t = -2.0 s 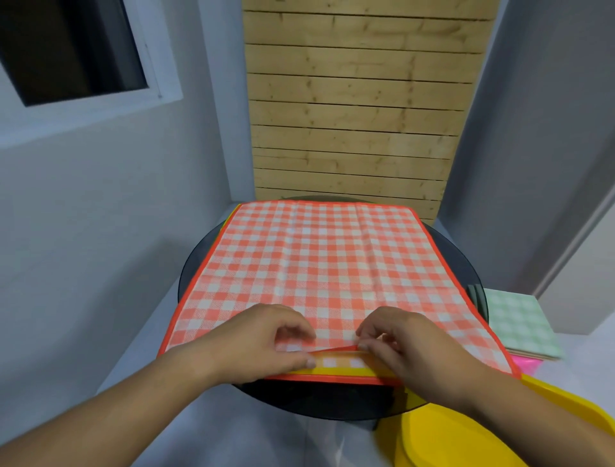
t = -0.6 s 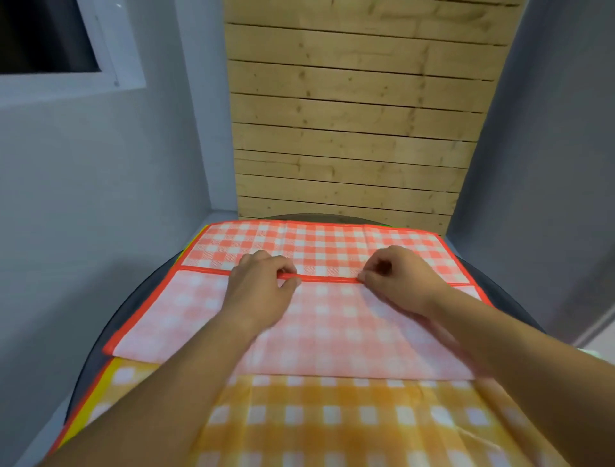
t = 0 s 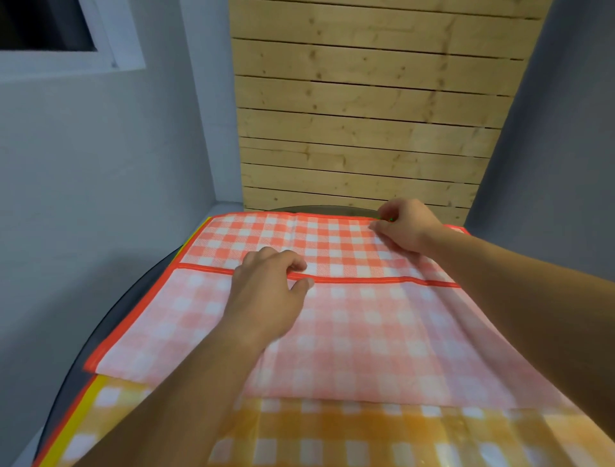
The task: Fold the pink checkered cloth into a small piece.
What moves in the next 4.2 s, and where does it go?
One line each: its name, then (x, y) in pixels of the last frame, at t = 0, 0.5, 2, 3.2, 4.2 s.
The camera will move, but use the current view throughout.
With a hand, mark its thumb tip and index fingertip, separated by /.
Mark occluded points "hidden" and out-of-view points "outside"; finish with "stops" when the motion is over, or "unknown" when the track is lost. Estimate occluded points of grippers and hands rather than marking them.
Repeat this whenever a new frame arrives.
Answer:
pink checkered cloth: (332, 299) (329, 296) (363, 313) (364, 366) (355, 344)
left hand: (308, 271)/(305, 260) (308, 271)/(304, 258) (332, 242)/(309, 243) (321, 440)/(330, 361) (342, 338)/(322, 290)
right hand: (372, 222)/(381, 223) (364, 222)/(371, 219) (399, 219)/(405, 221) (428, 451)/(430, 453) (361, 345)/(367, 295)

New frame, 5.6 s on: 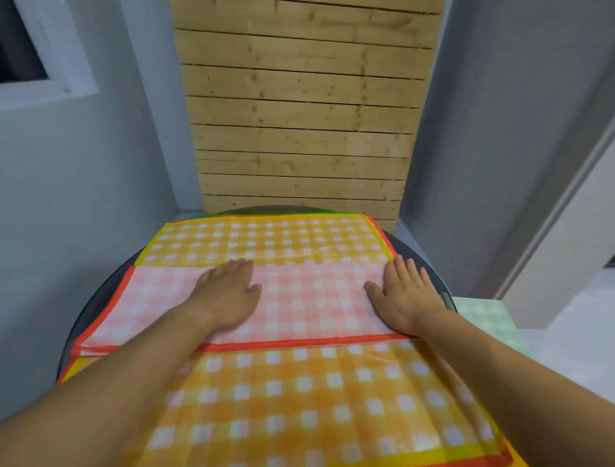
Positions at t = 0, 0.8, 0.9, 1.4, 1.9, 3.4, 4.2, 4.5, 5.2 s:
pink checkered cloth: (283, 303) (264, 327) (266, 333) (269, 343) (269, 350) (271, 293) (282, 314) (281, 313) (285, 315)
left hand: (258, 282)/(251, 270) (230, 306)/(214, 320) (234, 323)/(222, 329) (274, 459)/(280, 366) outside/(282, 372) (225, 326)/(229, 327) (256, 359)/(242, 312) (292, 380)/(275, 327) (262, 390)/(265, 331)
right hand: (368, 279)/(389, 258) (294, 351)/(294, 343) (293, 368)/(298, 370) (305, 454)/(302, 403) outside (317, 308)/(333, 271) (323, 358)/(324, 335) (288, 378)/(317, 336) (351, 372)/(341, 338)

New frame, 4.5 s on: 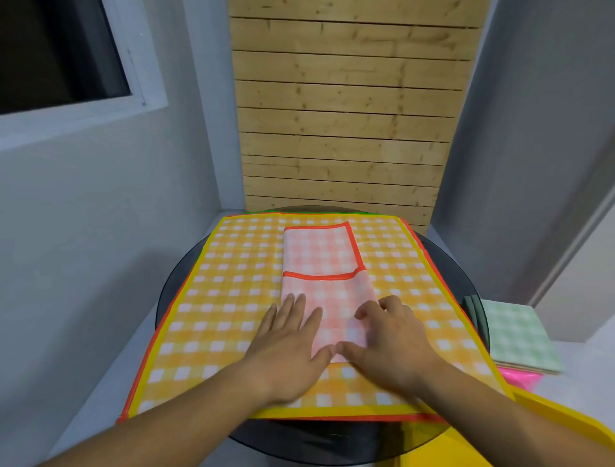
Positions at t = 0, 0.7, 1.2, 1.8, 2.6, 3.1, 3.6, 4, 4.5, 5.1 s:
pink checkered cloth: (326, 289) (329, 291) (328, 291) (326, 282) (326, 272) (326, 280) (327, 283) (327, 283) (328, 282) (351, 272)
left hand: (334, 341)/(320, 302) (310, 347)/(312, 304) (323, 364)/(313, 304) (312, 344)/(310, 290) (307, 289)/(296, 271) (327, 301)/(301, 273) (313, 305)/(297, 277) (291, 306)/(292, 279) (298, 278)/(283, 269) (314, 274)/(309, 259)
right hand: (332, 339)/(354, 312) (383, 341)/(375, 315) (358, 356)/(358, 336) (372, 295)/(359, 297) (361, 289)/(374, 253) (341, 302)/(358, 286) (348, 306)/(358, 292) (369, 313)/(363, 297) (368, 273)/(379, 268) (392, 277)/(395, 258)

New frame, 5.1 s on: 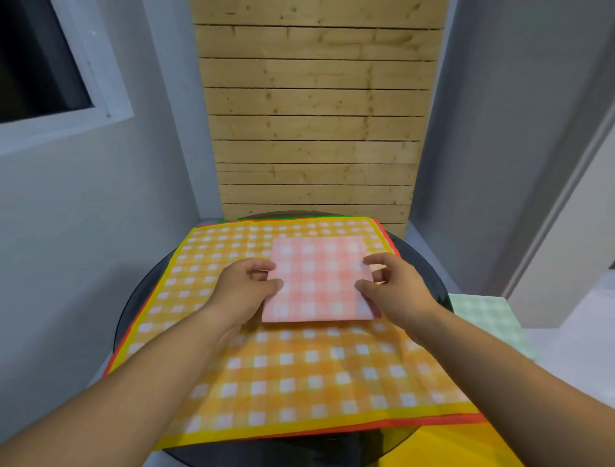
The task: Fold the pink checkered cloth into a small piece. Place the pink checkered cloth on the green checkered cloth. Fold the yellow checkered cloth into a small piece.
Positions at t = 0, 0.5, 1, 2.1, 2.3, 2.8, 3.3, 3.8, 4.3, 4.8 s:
pink checkered cloth: (319, 278) (504, 280) (568, 342) (485, 321) (486, 321) (493, 314) stops
yellow checkered cloth: (298, 337) (298, 337) (298, 337) (298, 337) (298, 337) (298, 337) (298, 337) (298, 337) (280, 303) (280, 301)
left hand: (280, 283)/(275, 268) (453, 284)/(437, 262) (529, 338)/(519, 319) (474, 327)/(457, 312) (474, 325)/(448, 309) (543, 323)/(513, 306) (361, 336)/(354, 316) (261, 444)/(272, 382) (253, 440)/(262, 384) (251, 418)/(244, 414)
right hand: (359, 280)/(362, 261) (568, 290)/(565, 279) outside (512, 326)/(518, 322) (517, 326)/(528, 321) (597, 322)/(594, 319) (406, 336)/(403, 326) (294, 451)/(291, 403) (295, 445)/(294, 401) (293, 412)/(302, 413)

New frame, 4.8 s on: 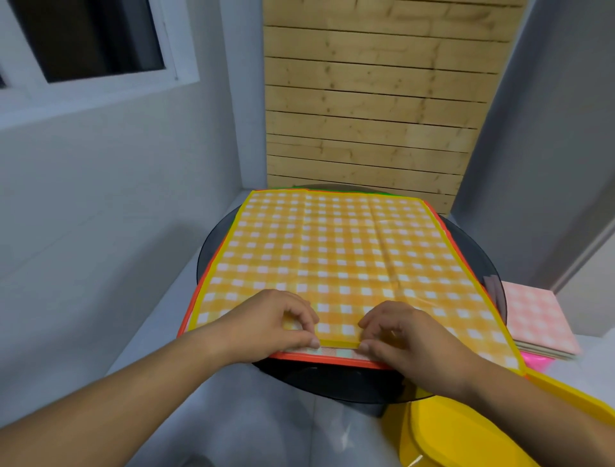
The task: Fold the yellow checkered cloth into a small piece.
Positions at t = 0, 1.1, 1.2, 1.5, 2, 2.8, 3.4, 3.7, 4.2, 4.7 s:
yellow checkered cloth: (341, 258) (341, 244) (340, 246) (338, 251) (337, 252) (342, 248) (340, 245) (347, 243) (337, 243) (327, 244)
left hand: (320, 344)/(313, 341) (320, 201)/(308, 203) (319, 205)/(309, 208) (318, 219)/(310, 225) (317, 220)/(314, 225) (327, 221)/(322, 211) (293, 258)/(293, 237) (237, 254)/(244, 232) (323, 244)/(326, 226) (333, 244)/(330, 230)
right hand: (357, 345)/(363, 348) (373, 199)/(378, 201) (371, 206)/(373, 210) (371, 224)/(373, 229) (354, 227)/(361, 221) (337, 264)/(341, 245) (336, 265)/(342, 246) (334, 266)/(342, 247) (331, 267)/(341, 246) (405, 267)/(404, 245)

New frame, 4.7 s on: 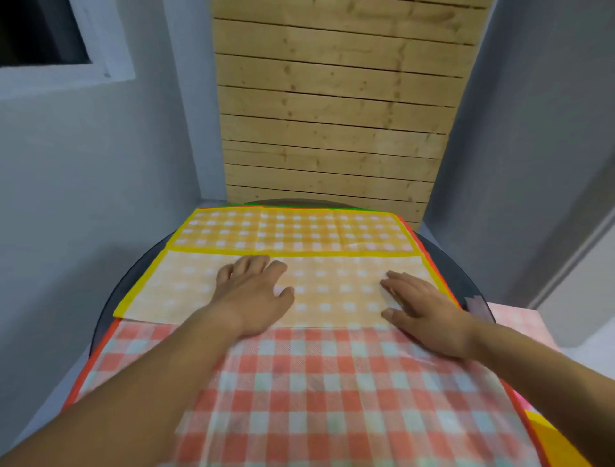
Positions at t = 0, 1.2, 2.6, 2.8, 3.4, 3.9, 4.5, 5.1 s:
yellow checkered cloth: (293, 267) (292, 267) (303, 282) (305, 284) (304, 288) (302, 287) (314, 289) (300, 294)
left hand: (291, 283)/(288, 263) (291, 269)/(283, 245) (294, 324)/(299, 281) (291, 323)/(301, 287) (289, 328)/(303, 300) (283, 315)/(297, 298) (311, 275)/(302, 249) (224, 263)/(199, 244)
right hand: (381, 310)/(379, 278) (324, 205)/(327, 207) (347, 318)/(347, 322) (348, 319)/(347, 322) (343, 328)/(344, 333) (312, 291)/(327, 251) (328, 282)/(329, 252) (320, 283)/(325, 253)

